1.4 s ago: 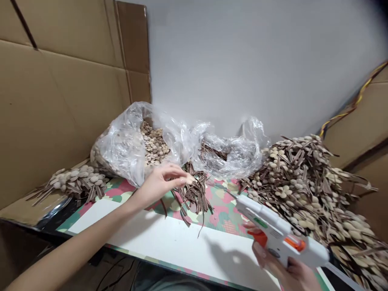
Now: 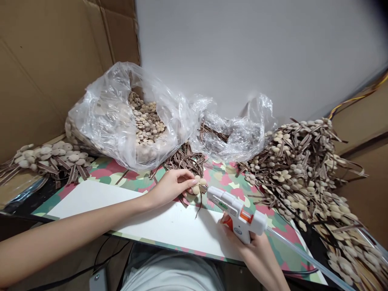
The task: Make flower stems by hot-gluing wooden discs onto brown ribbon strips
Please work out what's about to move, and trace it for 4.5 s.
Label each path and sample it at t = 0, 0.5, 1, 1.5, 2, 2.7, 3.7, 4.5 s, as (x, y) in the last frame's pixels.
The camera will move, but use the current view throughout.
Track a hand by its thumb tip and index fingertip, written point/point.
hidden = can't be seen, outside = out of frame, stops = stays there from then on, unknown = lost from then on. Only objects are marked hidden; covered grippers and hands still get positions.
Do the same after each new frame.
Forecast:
small cluster of beige discs: (199, 186) (199, 185) (199, 183) (199, 181) (198, 177) (199, 183) (196, 178) (200, 180)
left hand: (199, 181)/(198, 184) (201, 181)/(199, 183) (200, 180)/(198, 181) (200, 177)/(198, 179) stops
right hand: (227, 227)/(224, 222) (227, 225)/(224, 225) (227, 225)/(225, 226) (227, 224)/(226, 226) (227, 226)/(225, 229) (227, 225)/(226, 226) (228, 225)/(225, 227) (227, 226)/(225, 231)

